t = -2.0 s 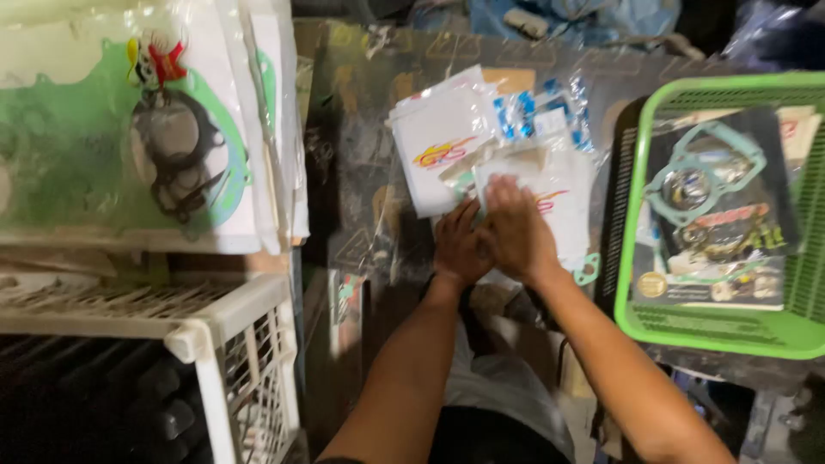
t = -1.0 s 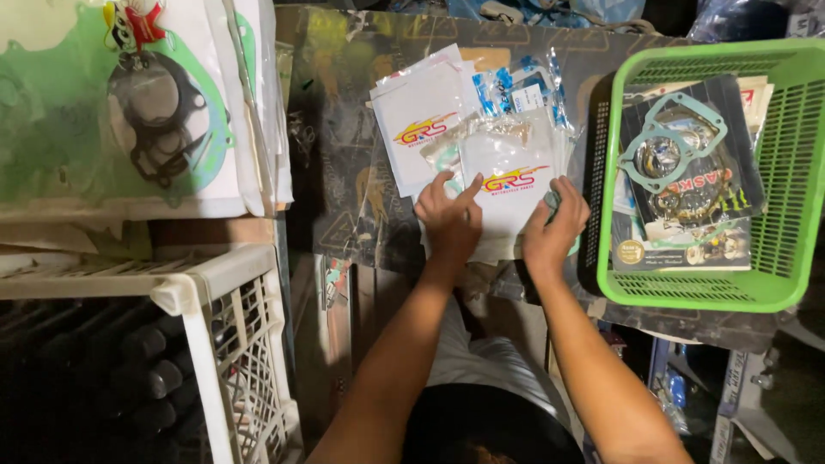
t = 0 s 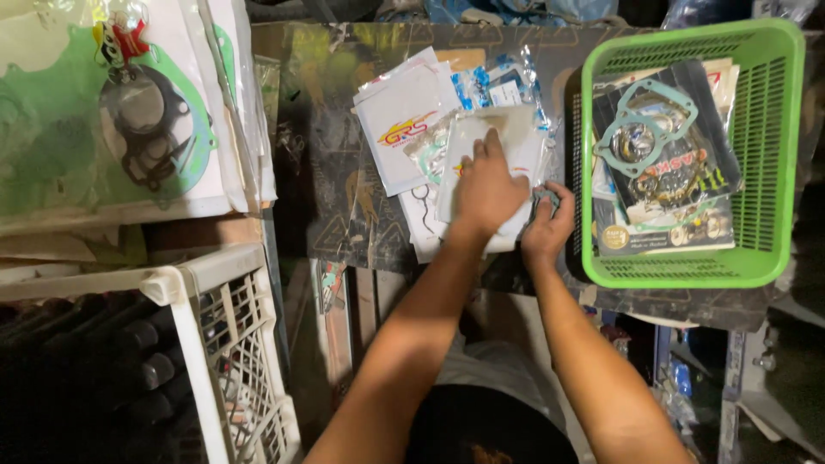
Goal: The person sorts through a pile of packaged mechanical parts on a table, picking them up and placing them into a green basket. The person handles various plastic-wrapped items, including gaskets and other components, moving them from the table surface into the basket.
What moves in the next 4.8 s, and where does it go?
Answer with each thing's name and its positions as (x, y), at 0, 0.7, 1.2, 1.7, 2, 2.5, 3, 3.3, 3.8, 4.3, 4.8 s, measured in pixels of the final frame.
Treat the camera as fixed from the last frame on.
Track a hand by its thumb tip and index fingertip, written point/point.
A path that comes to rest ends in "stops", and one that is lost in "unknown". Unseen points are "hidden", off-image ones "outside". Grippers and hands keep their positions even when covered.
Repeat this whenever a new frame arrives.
GRS packet with black gasket and loop seal: (492, 168) (498, 183) (507, 187) (512, 189) (510, 190) (508, 184) (498, 179) (502, 175) (513, 152) (690, 186) (690, 186)
small grey-green wiping cloth: (545, 200) (542, 191) hidden hidden hidden (525, 203) (534, 190) (531, 190) hidden hidden hidden
left hand: (521, 178)/(491, 133) (487, 209)/(489, 179) (494, 234)/(479, 204) (492, 236)/(484, 197) (492, 226)/(482, 190) (485, 220)/(482, 184) (492, 198)/(438, 171) (478, 187)/(466, 177) (466, 153)/(464, 141) (475, 170)/(459, 145) (487, 189)/(481, 193)
right hand: (546, 200)/(545, 183) (525, 188)/(552, 168) (470, 214)/(474, 164) (478, 194)/(488, 158) (479, 219)/(487, 177) (507, 222)/(533, 188) (517, 197)/(538, 170) (516, 190)/(533, 170) (537, 200)/(539, 180) (524, 228)/(529, 186) (499, 193)/(511, 158)

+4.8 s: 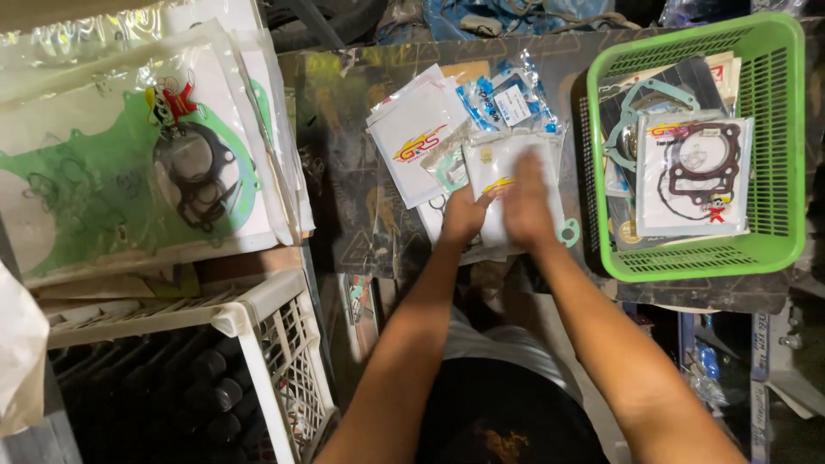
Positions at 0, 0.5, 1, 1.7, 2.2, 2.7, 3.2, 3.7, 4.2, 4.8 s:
GRS packet with black head gasket: (513, 189) (515, 189) (507, 189) (512, 194) (513, 190) (515, 189) (510, 184) (524, 191) (512, 184) (549, 195)
left hand: (496, 190)/(491, 193) (486, 196)/(482, 189) (477, 196)/(478, 190) (474, 195)/(484, 188) (478, 189)/(487, 195) (478, 187)/(487, 197) (474, 187)/(482, 194) (509, 200)/(513, 192) (501, 168)/(484, 160) (482, 194)/(490, 167)
right hand: (509, 193)/(519, 159) (480, 201)/(485, 165) (480, 235)/(480, 189) (477, 187)/(480, 156) (504, 193)/(515, 159) (491, 231)/(492, 193) (486, 239)/(495, 199) (508, 168)/(523, 137) (563, 169)/(553, 160) (512, 198)/(512, 174)

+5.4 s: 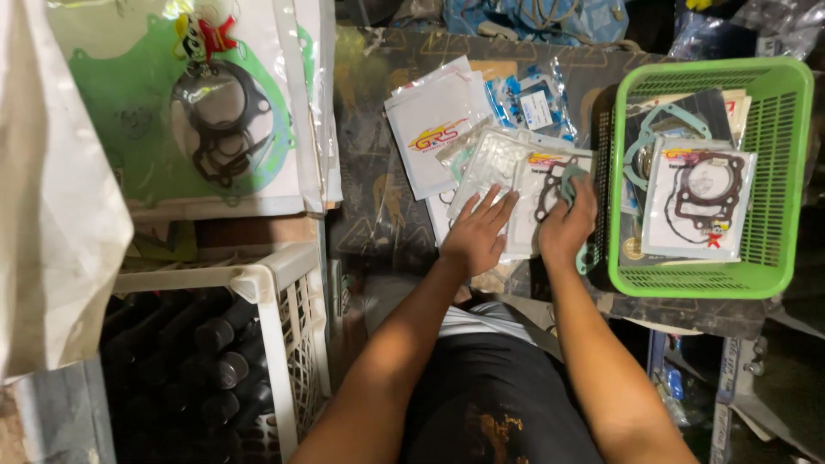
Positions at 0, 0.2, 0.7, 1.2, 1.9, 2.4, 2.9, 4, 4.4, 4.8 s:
GRS packet with black head gasket: (548, 204) (539, 197) (531, 196) (538, 193) (529, 197) (531, 195) (532, 195) (529, 198) (534, 190) (532, 198)
clear parts packet with green logo: (490, 175) (483, 177) (470, 184) stops
small grey-green wiping cloth: (571, 182) (568, 193) (543, 176) (540, 173) (535, 169) (550, 197) (537, 206) (502, 173) (489, 161) (548, 182)
left hand: (503, 238)/(517, 197) (493, 218)/(513, 194) (504, 232)/(489, 221) (504, 230)/(489, 171) (491, 231)/(490, 171) (486, 227)/(490, 171) (487, 227)/(490, 168) (490, 237)/(490, 173) (488, 234)/(487, 189) (488, 235)/(490, 172)
right hand: (564, 201)/(578, 174) (568, 206)/(573, 179) (529, 201)/(549, 171) (507, 192)/(517, 155) (514, 195)/(545, 162) (523, 222)/(553, 194) (516, 238)/(539, 201) (534, 192)/(552, 160) (483, 196)/(491, 159) (530, 196)/(560, 172)

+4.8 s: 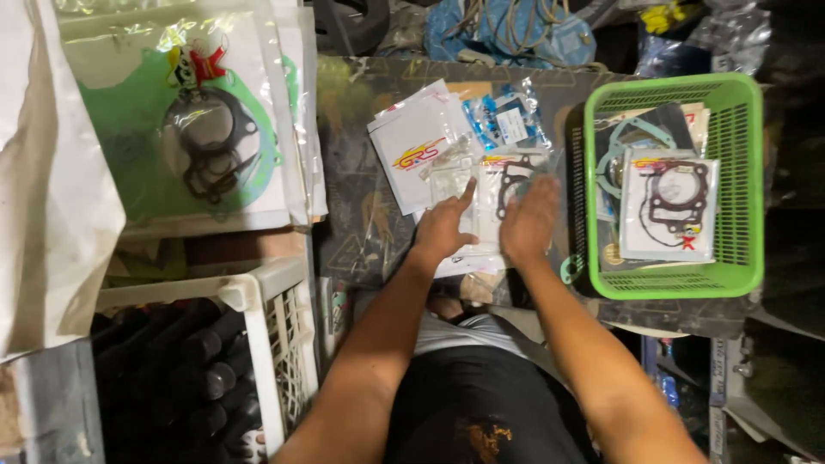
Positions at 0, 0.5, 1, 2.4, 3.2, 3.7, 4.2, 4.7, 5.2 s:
GRS packet with black head gasket: (514, 204) (514, 196) (529, 201) (508, 200) (511, 176) (550, 161) (576, 157) (685, 202) (685, 202)
clear parts packet with green logo: (450, 183) (450, 183) (450, 183) (450, 183) (450, 183) (450, 183) (450, 183) (477, 206) (499, 221)
small grey-green wiping cloth: (528, 188) (535, 209) (567, 217) (471, 213) (492, 233) (509, 220) (527, 206) (545, 191) (538, 191)
left hand: (475, 242)/(473, 181) (477, 239)/(474, 180) (497, 218)/(511, 197) (462, 211)/(466, 205) (504, 190)/(499, 186) (542, 206)/(533, 213) (544, 197)/(526, 193) (522, 204)/(530, 196) (480, 273)/(497, 227)
right hand: (512, 202)/(539, 178) (537, 227)/(539, 204) (562, 224)/(572, 209) (463, 259)/(474, 218) (478, 248)/(509, 189) (562, 214)/(558, 213) (581, 217)/(576, 219) (564, 236)/(551, 235) (506, 248)/(519, 208)

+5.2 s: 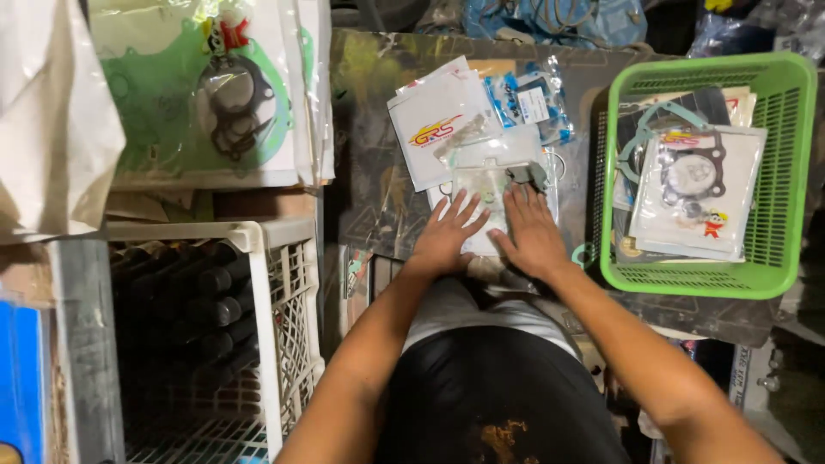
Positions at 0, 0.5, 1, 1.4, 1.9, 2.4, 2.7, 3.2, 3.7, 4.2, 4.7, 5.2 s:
clear parts packet with green logo: (487, 206) (491, 199) (486, 199) (494, 188) (489, 188) (501, 184) (484, 196) (491, 198) stops
small grey-green wiping cloth: (526, 177) (511, 193) (508, 180) (465, 178) (486, 157) (455, 188) (510, 179) (479, 186) (534, 184) (495, 226) (531, 213) (542, 220)
left hand: (469, 257)/(487, 213) (474, 251)/(482, 216) (463, 255)/(474, 219) (467, 253)/(459, 236) (470, 250)/(478, 230) (472, 248)/(468, 237) (470, 251)/(481, 217) (469, 250)/(468, 238) (466, 243)/(474, 225) (460, 240)/(471, 231) (458, 239)/(473, 232) (454, 235)/(468, 231)
right hand: (493, 232)/(507, 193) (507, 205)/(508, 179) (489, 210)/(493, 183) (451, 210)/(452, 183) (472, 191)/(476, 158) (460, 213)/(460, 185) (522, 193)/(517, 165) (463, 215)/(468, 182) (503, 215)/(522, 184) (478, 256)/(491, 226) (501, 238)/(521, 214) (523, 232)/(543, 205)

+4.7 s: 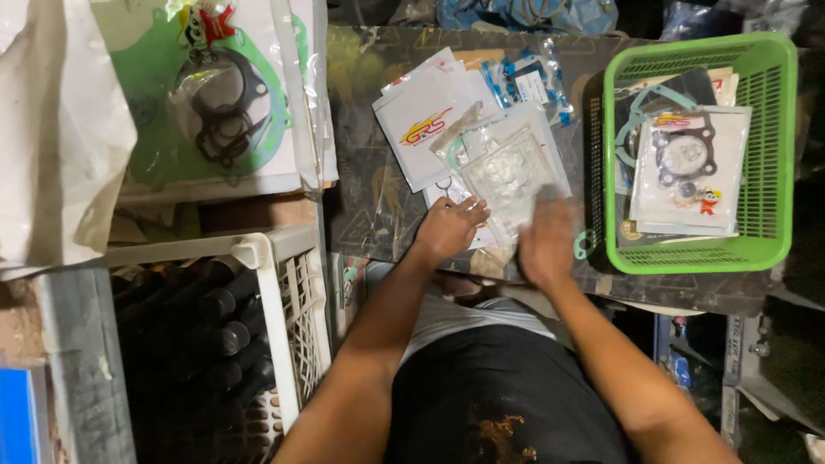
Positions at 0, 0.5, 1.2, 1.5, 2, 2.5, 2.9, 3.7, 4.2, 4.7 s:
clear parts packet with green logo: (513, 184) (513, 182) (502, 162) (533, 170) (529, 169) (531, 163) (525, 166) (529, 161) (533, 165) (530, 168)
small grey-green wiping cloth: (549, 197) (560, 204) (529, 194) (534, 190) (530, 175) hidden hidden hidden hidden (577, 172)
left hand: (473, 226)/(487, 218) (469, 222)/(483, 217) (494, 137)/(500, 140) (491, 223)/(514, 198) (488, 232)/(509, 208) (500, 238)/(511, 216) (494, 241)/(510, 217) (499, 237)/(517, 213) stops
right hand: (519, 223)/(538, 198) (541, 216)/(561, 188) (516, 211)/(516, 192) (509, 218)/(523, 191) (505, 215)/(528, 174) (500, 201)/(527, 154) (504, 182)/(522, 136) (521, 156)/(542, 125) (520, 170)/(540, 137) (549, 206)/(570, 174)

